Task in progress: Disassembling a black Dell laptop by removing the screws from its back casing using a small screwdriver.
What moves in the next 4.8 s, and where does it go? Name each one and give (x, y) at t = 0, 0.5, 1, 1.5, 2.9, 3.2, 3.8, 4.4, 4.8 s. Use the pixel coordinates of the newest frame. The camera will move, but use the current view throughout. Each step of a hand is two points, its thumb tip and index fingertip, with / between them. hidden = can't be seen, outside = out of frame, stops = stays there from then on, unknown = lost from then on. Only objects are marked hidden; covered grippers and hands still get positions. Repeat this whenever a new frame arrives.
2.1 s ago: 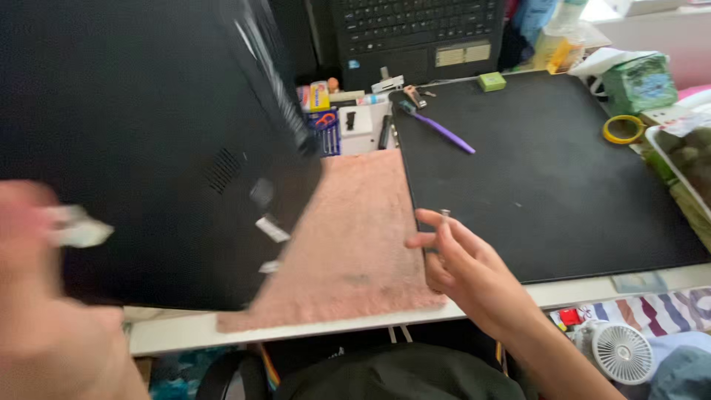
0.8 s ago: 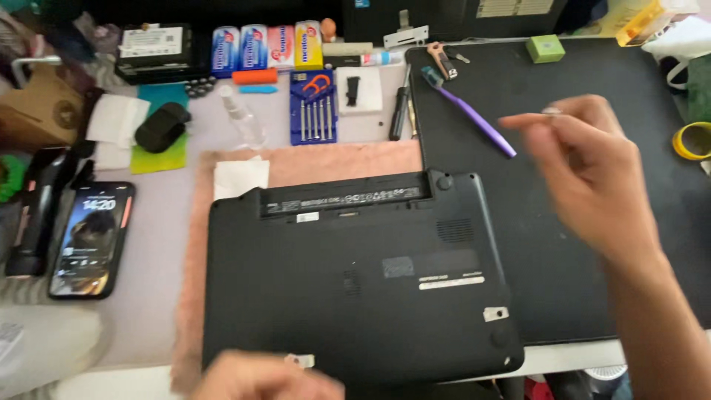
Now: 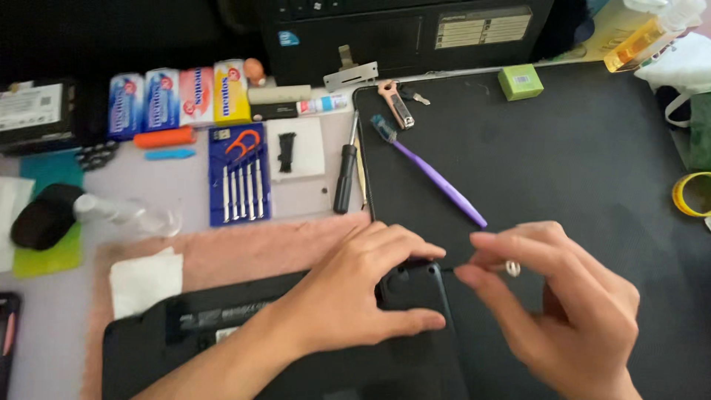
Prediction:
small silver precision screwdriver: (484, 269) (460, 260) (444, 276) hidden (466, 279) (455, 287) (452, 289) (469, 272) (462, 268)
left hand: (440, 325)/(443, 258) (438, 316)/(439, 259) (440, 322)/(439, 278) (438, 311)/(444, 278) (440, 320)/(441, 276) (437, 316)/(439, 276) (437, 320)/(440, 272) (439, 321)/(440, 274) (434, 314)/(436, 266)
right hand: (460, 264)/(484, 240) (440, 263)/(466, 240) (450, 271)/(438, 260) (456, 278)/(436, 286) (457, 266)/(467, 228) (442, 287)/(435, 243) (442, 279)/(444, 266) (457, 267)/(455, 240) (451, 263)/(457, 252)

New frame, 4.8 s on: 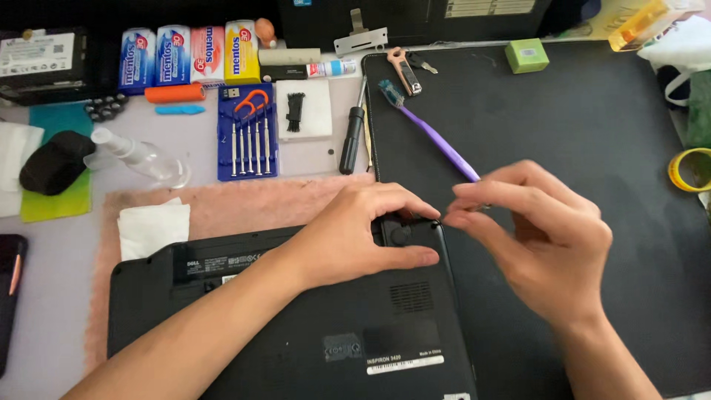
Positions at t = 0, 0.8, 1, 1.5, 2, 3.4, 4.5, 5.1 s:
small silver precision screwdriver: (464, 212) (470, 200) (481, 197) (523, 353) outside outside outside outside
left hand: (435, 259)/(438, 219) (437, 254)/(439, 217) (437, 255)/(439, 220) (443, 275)/(450, 245) outside outside outside outside
right hand: (454, 209)/(460, 196) (477, 193)/(475, 166) (489, 191)/(493, 158) (501, 360)/(524, 353) outside outside outside outside

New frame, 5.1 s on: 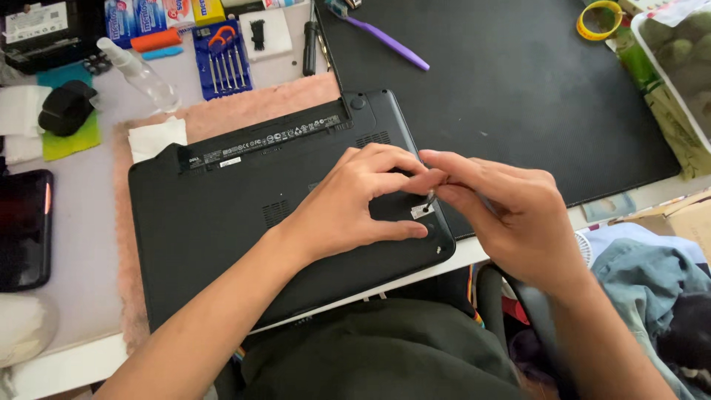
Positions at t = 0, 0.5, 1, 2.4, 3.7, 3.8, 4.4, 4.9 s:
small silver precision screwdriver: (438, 191) (465, 187) (477, 233) hidden (470, 231) (465, 236) (458, 238) (307, 258)
left hand: (425, 237)/(439, 182) (424, 235)/(430, 200) (426, 239)/(430, 206) (464, 248)/(438, 258) (389, 299)/(399, 256) (387, 297)/(398, 254) (330, 311)/(330, 281) (183, 356)/(133, 313)
right hand: (442, 189)/(424, 156) (474, 185)/(470, 136) (470, 240)/(473, 217) (459, 249)/(447, 225) (472, 235)/(460, 209) (452, 244)/(456, 222) (468, 231)/(463, 235) (311, 252)/(313, 243)

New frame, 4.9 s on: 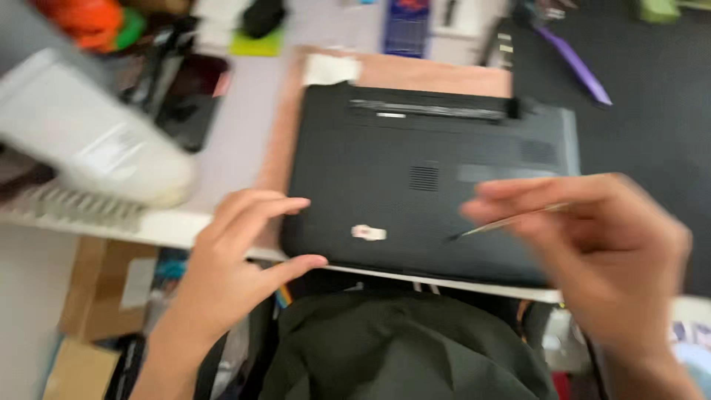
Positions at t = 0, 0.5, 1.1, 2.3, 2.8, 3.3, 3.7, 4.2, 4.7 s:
small silver precision screwdriver: (505, 222) (256, 233) (263, 248) (254, 250) (257, 243) (253, 249) (259, 242) (250, 249) hidden
left hand: (321, 260)/(302, 205) (283, 278)/(273, 233) (267, 252)/(283, 249) (272, 251)/(286, 242) (273, 284)/(261, 231) (299, 283)/(273, 199) (307, 269)/(272, 205) (306, 268)/(272, 207) (304, 272)/(274, 215)
right hand: (515, 218)/(519, 211) (246, 244)/(251, 242) (249, 258)/(261, 248) (246, 255)/(215, 249) (252, 247)/(236, 238) (248, 260)/(221, 226) (264, 241)/(242, 240) (249, 255)/(244, 245) (271, 259)/(266, 274)

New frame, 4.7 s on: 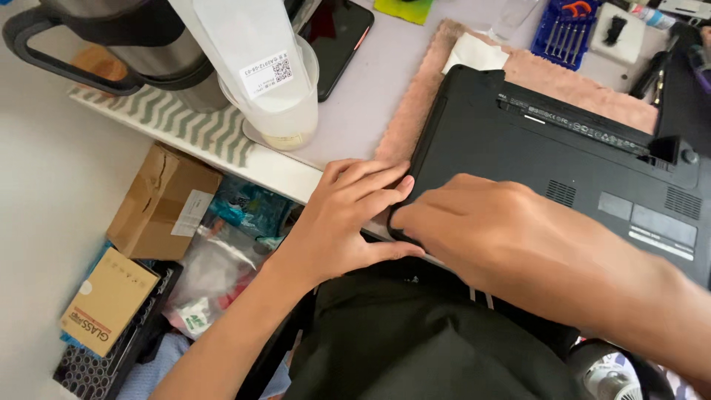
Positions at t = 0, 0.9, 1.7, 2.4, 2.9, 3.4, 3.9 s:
right hand: (432, 234)/(424, 248) (433, 216)/(431, 241) (516, 242)/(536, 249) (542, 235)/(534, 262) (521, 236)/(520, 265) (514, 224)/(519, 244) (525, 232)/(520, 242)

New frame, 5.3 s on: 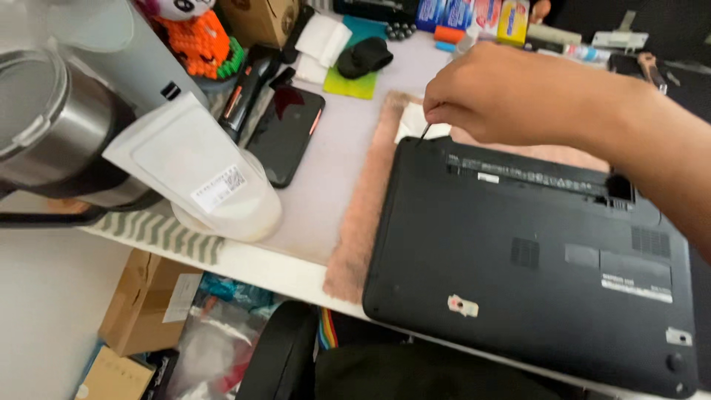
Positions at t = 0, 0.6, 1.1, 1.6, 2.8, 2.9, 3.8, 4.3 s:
small silver precision screwdriver: (427, 128) (413, 132) hidden hidden hidden hidden hidden hidden
right hand: (435, 115)/(440, 124) (412, 128)/(444, 119) (446, 121)/(432, 138) (441, 118)/(429, 132) (435, 133)/(469, 122) (433, 135)/(481, 123) (448, 132)/(469, 131) (449, 118)/(452, 121)

